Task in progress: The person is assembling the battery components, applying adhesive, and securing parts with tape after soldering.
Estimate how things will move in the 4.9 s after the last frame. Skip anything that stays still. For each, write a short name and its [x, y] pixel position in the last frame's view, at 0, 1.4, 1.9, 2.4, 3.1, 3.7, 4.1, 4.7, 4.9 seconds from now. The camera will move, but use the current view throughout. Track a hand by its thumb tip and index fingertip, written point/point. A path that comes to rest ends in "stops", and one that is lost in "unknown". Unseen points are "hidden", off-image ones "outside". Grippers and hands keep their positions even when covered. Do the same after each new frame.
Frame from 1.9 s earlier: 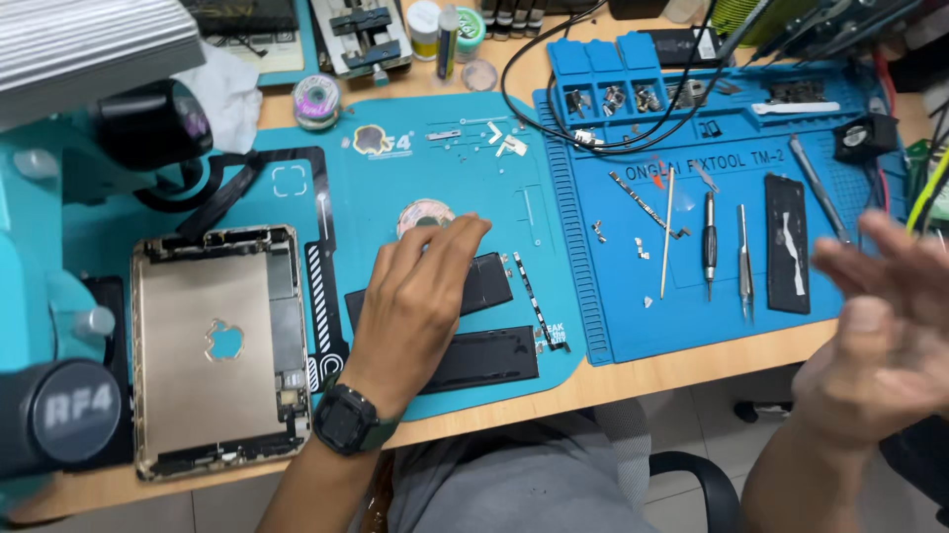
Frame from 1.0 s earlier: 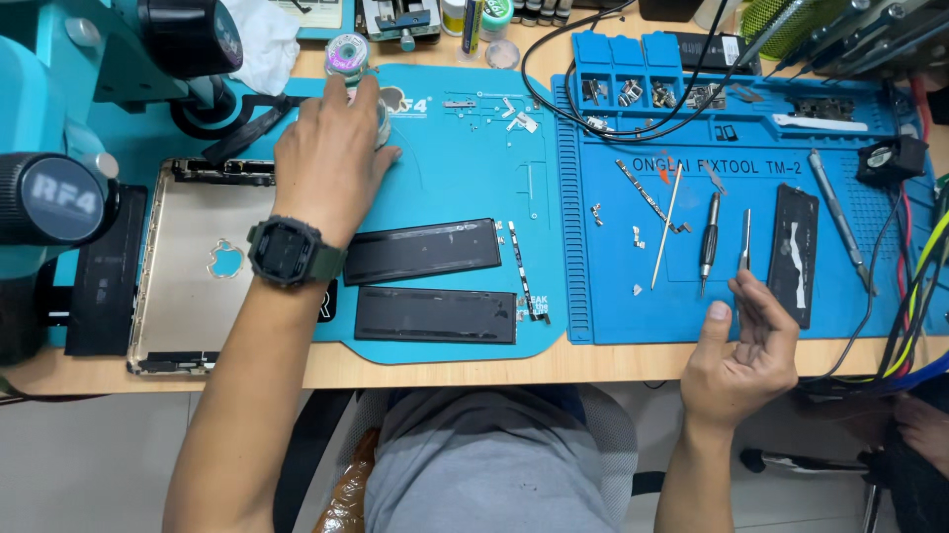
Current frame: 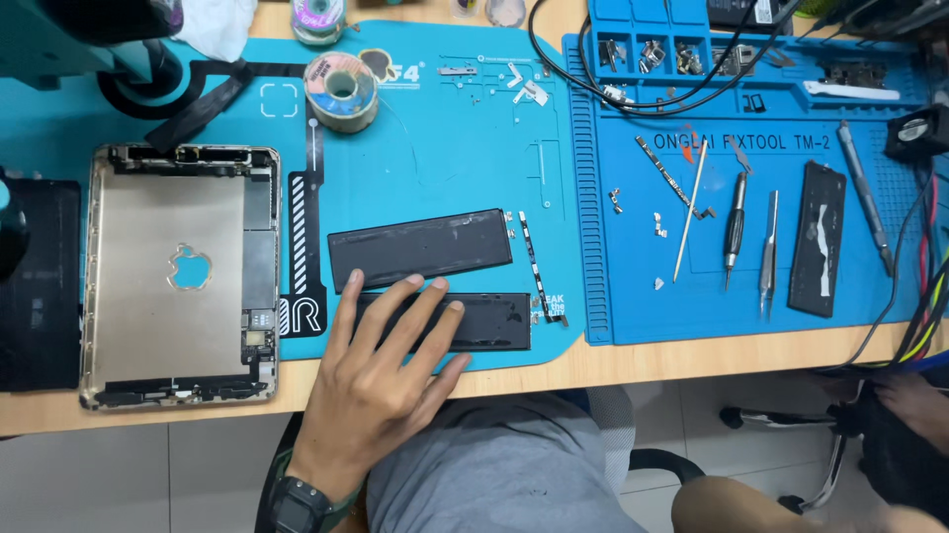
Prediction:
solder wire spool: [341, 92] [341, 92] [341, 92] [407, 168] [518, 297] [548, 496] [471, 298] [328, 115] [326, 122]
left hand: [470, 358]/[458, 317] [481, 362]/[459, 312] [387, 282]/[438, 245] [329, 125]/[367, 77] [502, 357]/[539, 315] outside/[586, 423] [477, 356]/[455, 258] [364, 161]/[327, 82] [433, 291]/[403, 199]
right hand: outside/[922, 526] [637, 310]/[639, 301] [632, 319]/[638, 308] [635, 318]/[639, 304] [541, 373]/[596, 261] [572, 384]/[566, 387] [542, 422]/[544, 435] [602, 345]/[611, 334] [568, 345]/[585, 324]

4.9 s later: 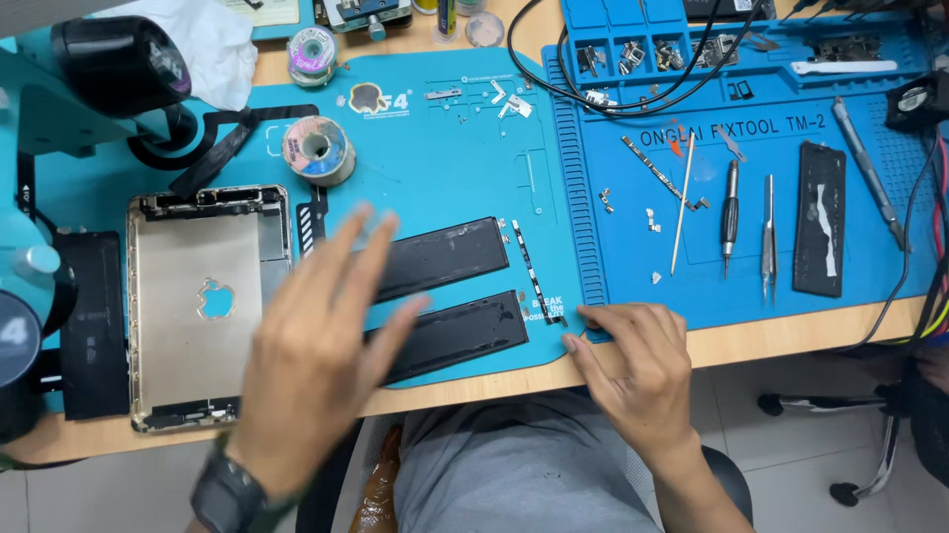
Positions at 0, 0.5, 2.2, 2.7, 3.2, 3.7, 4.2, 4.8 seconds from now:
left hand: [429, 303]/[392, 221] [447, 321]/[437, 275] [468, 364]/[459, 332] [473, 356]/[462, 328] [469, 352]/[466, 319] [485, 374]/[472, 335] [489, 372]/[473, 334] [475, 364]/[489, 318]
right hand: [569, 344]/[583, 322] [537, 324]/[560, 311] [735, 398]/[780, 388] [617, 304]/[631, 284] [615, 300]/[629, 279] [617, 306]/[628, 287] [575, 339]/[586, 319] [495, 350]/[489, 323]

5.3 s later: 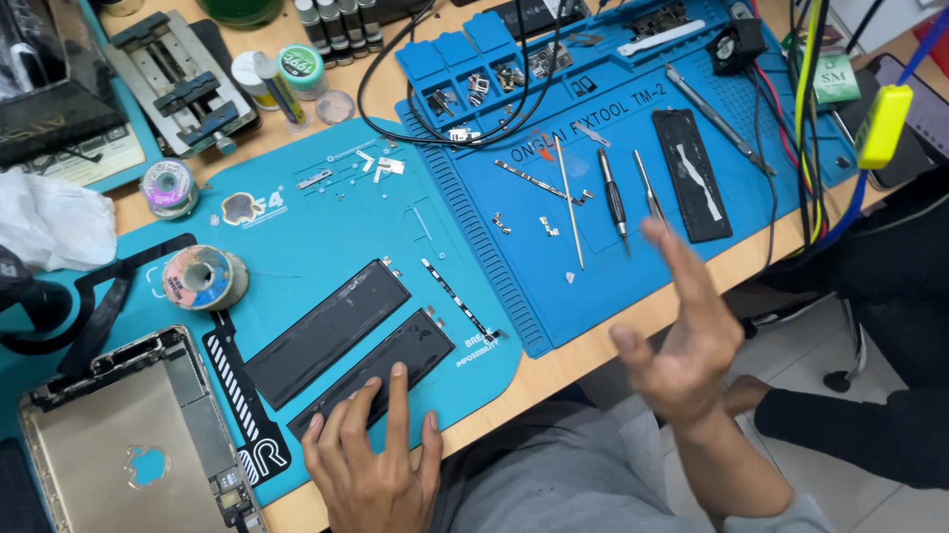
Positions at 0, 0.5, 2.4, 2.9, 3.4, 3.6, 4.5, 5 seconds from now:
thin wooden stick: [569, 201] [569, 201] [569, 201] [569, 201] [564, 195] [569, 185] [586, 190] [586, 190]
left hand: [431, 419]/[400, 378] [411, 427]/[377, 399] unknown
right hand: [612, 333]/[658, 249] [833, 452]/outside [591, 287]/[618, 246] [585, 283]/[603, 252] [572, 232]/[577, 204] [588, 227]/[587, 210] [553, 196]/[550, 180] [560, 187]/[564, 184]

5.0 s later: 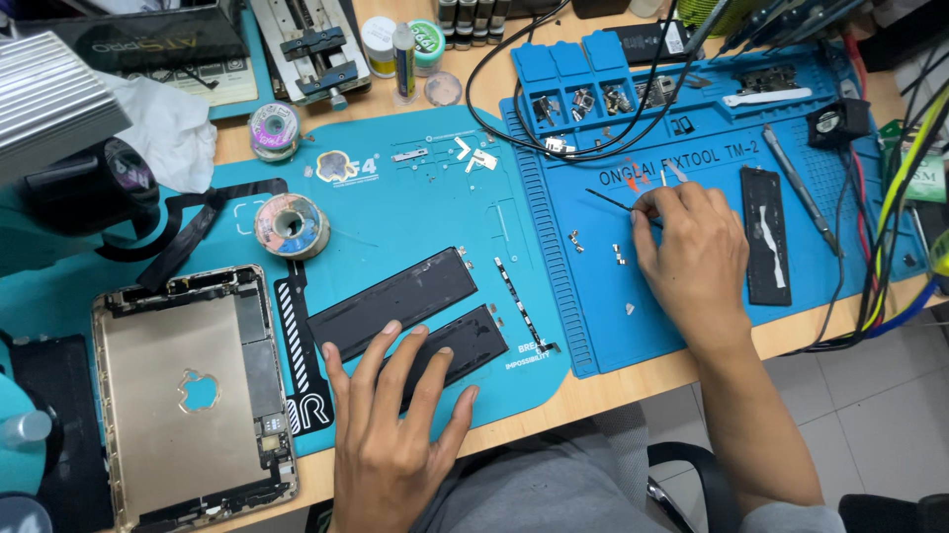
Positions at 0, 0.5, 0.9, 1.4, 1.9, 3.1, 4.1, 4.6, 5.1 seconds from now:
narrow battery circuit strip: [623, 206] [585, 273] [504, 276] [483, 272] stops
left hand: [471, 396]/[449, 366] [463, 385]/[442, 340] [428, 330]/[436, 274] [416, 320]/[441, 275] [394, 327]/[440, 276] [410, 322]/[447, 274] [430, 308]/[449, 259] [441, 305]/[447, 260] [441, 312]/[455, 253]
right hand: [642, 223]/[648, 221] [597, 306]/[595, 289] [523, 311]/[514, 295] [501, 303]/[491, 285] [496, 301]/[489, 277] [499, 293]/[489, 271] stops

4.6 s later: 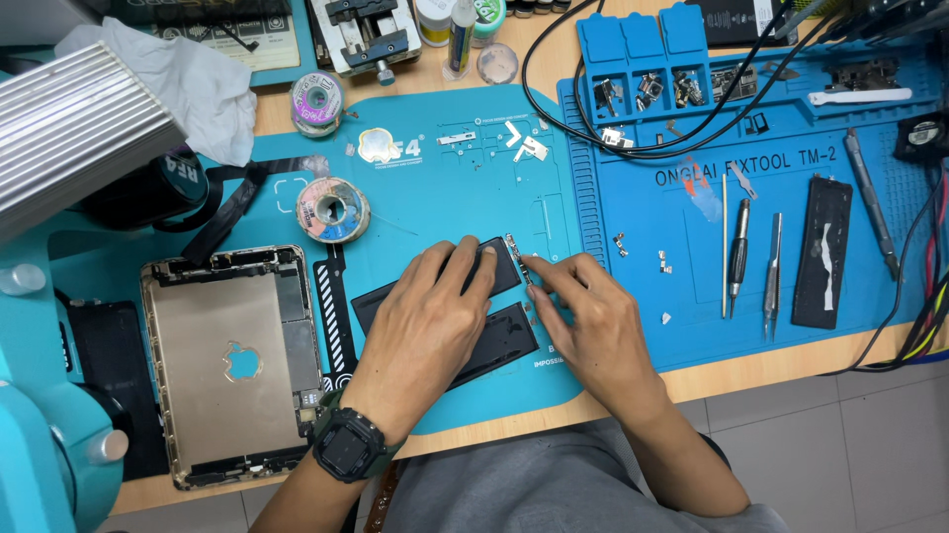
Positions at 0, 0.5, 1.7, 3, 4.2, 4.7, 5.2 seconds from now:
black battery cell: [436, 290] [437, 288] [439, 286] [439, 286] [442, 284] [442, 287] [494, 272]
left hand: [478, 302]/[489, 259] [476, 307]/[498, 252] [481, 305]/[499, 249] [469, 290]/[508, 246] [481, 280]/[507, 247] [493, 296]/[512, 249] [493, 259]/[508, 243]

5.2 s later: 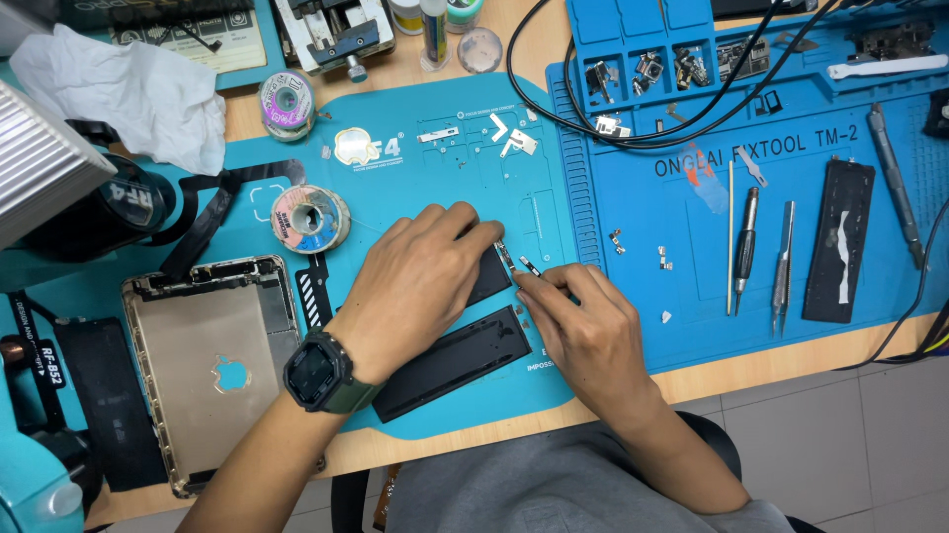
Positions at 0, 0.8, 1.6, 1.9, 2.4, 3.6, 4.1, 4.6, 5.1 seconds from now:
narrow battery circuit strip: [510, 268] [509, 266] [508, 265] [508, 265] [509, 266] [521, 296] stops
narrow black and silver battery circuit strip: [531, 266] [528, 266] [529, 266] [529, 266] [530, 267] [553, 296] stops
black battery cell: [480, 277] [427, 293] [427, 294] [427, 294] [426, 294] [423, 299] stops
left hand: [479, 264]/[494, 246] [475, 311]/[479, 272] [477, 309]/[479, 269] [475, 310]/[480, 268] [470, 307]/[497, 255] [482, 302]/[490, 260] [493, 289]/[485, 264] [513, 380]/[520, 355] [620, 470]/[594, 464]
right hand: [526, 297]/[519, 283] [526, 297]/[517, 276] [524, 298]/[517, 276] [524, 297]/[517, 275] [526, 297]/[515, 275] [591, 298]/[590, 285] [713, 317]/[710, 310] [724, 347]/[735, 335] [730, 361]/[737, 340]

